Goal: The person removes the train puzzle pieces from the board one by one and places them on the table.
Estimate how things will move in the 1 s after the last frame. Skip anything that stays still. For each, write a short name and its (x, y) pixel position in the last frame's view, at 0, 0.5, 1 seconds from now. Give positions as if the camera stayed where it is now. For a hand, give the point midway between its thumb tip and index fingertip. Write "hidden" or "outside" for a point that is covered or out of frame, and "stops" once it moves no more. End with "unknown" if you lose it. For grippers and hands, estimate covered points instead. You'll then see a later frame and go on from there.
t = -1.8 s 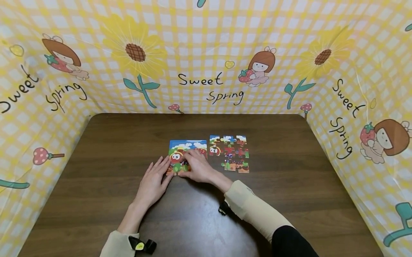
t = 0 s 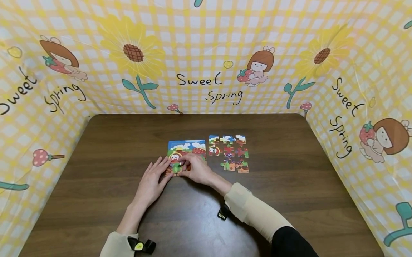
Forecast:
green and orange corner puzzle piece: (176, 167) (188, 166) (205, 165)
right hand: (171, 167) (183, 164) (202, 164)

